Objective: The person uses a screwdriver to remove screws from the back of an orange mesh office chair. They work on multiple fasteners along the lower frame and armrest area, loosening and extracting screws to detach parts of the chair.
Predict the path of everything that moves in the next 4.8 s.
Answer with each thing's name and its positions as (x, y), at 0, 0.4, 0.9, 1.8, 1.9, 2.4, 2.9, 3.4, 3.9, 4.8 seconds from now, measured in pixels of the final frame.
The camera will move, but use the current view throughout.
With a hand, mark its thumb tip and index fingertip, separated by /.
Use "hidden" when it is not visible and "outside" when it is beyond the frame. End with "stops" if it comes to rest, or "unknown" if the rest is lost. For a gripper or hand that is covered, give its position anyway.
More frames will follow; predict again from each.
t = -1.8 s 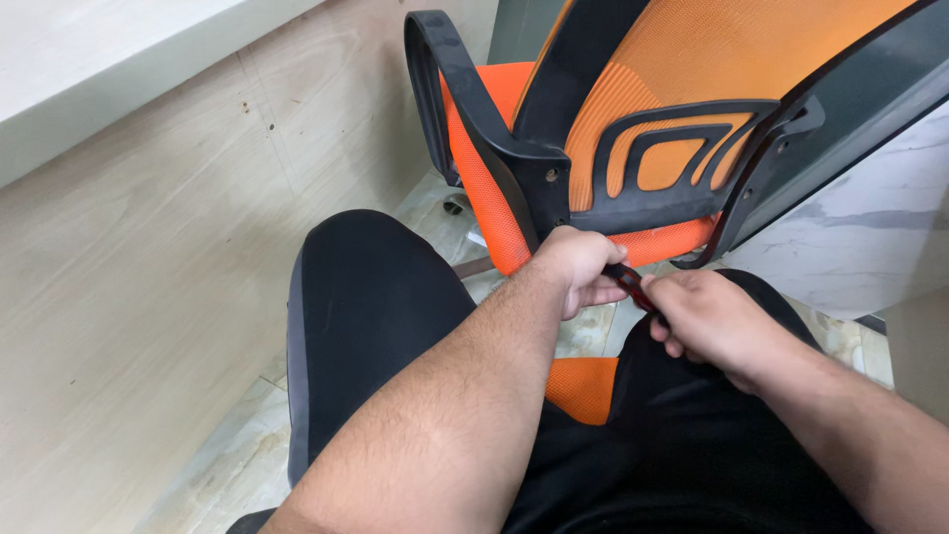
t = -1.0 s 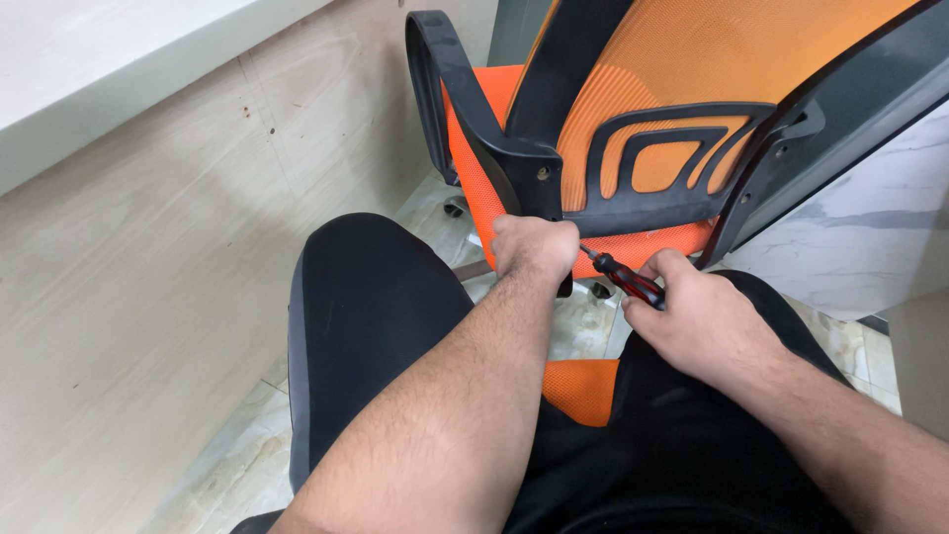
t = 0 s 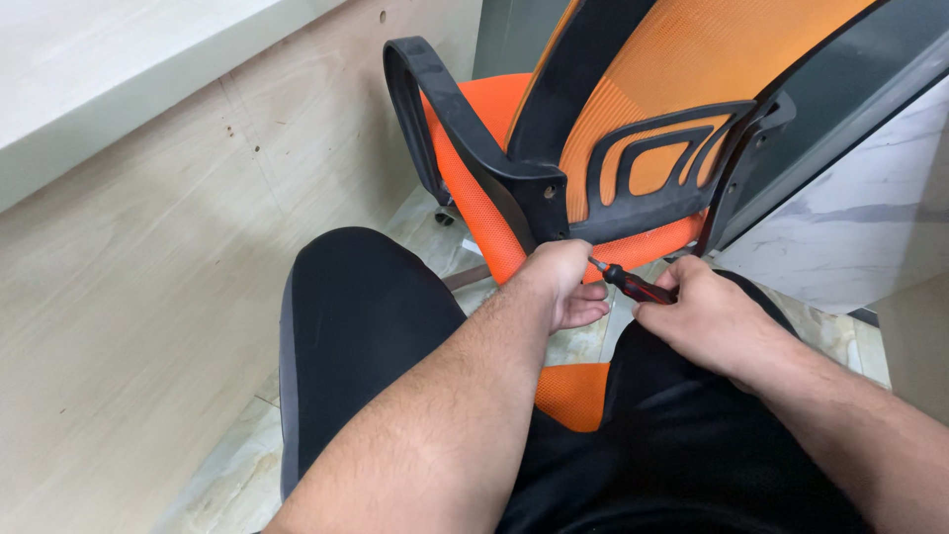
left hand: (588, 252)/(587, 265) (612, 254)/(616, 272) (617, 252)/(618, 261) (613, 254)/(616, 259) (614, 254)/(614, 261) (615, 255)/(616, 262) (610, 258)/(611, 262) (618, 258)/(614, 262) (611, 259)/(610, 267) (619, 259)/(618, 268)
right hand: (646, 310)/(666, 304) (638, 311)/(663, 275) (634, 312)/(670, 280) (648, 284)/(640, 315) (642, 292)/(657, 326) (646, 287)/(660, 324) (645, 295)/(658, 326) (641, 290)/(652, 321) (638, 296)/(652, 331) (647, 291)/(653, 319)

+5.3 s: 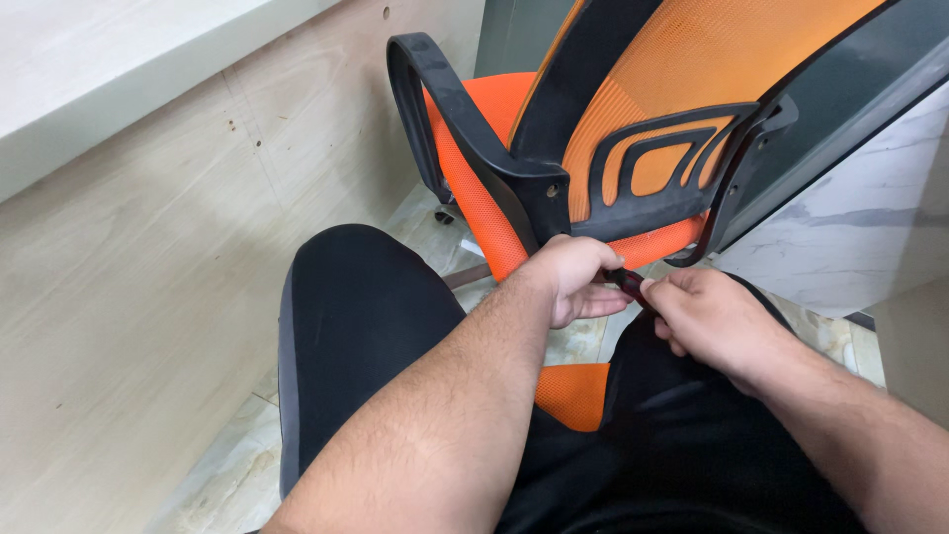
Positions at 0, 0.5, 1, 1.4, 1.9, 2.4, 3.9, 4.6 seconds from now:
right hand: (642, 285)/(646, 313) (643, 300)/(660, 323) (639, 302)/(654, 318) (645, 318)/(668, 302) (641, 327)/(667, 302) (638, 325)/(667, 300) (633, 330)/(662, 297) (641, 316)/(664, 303)

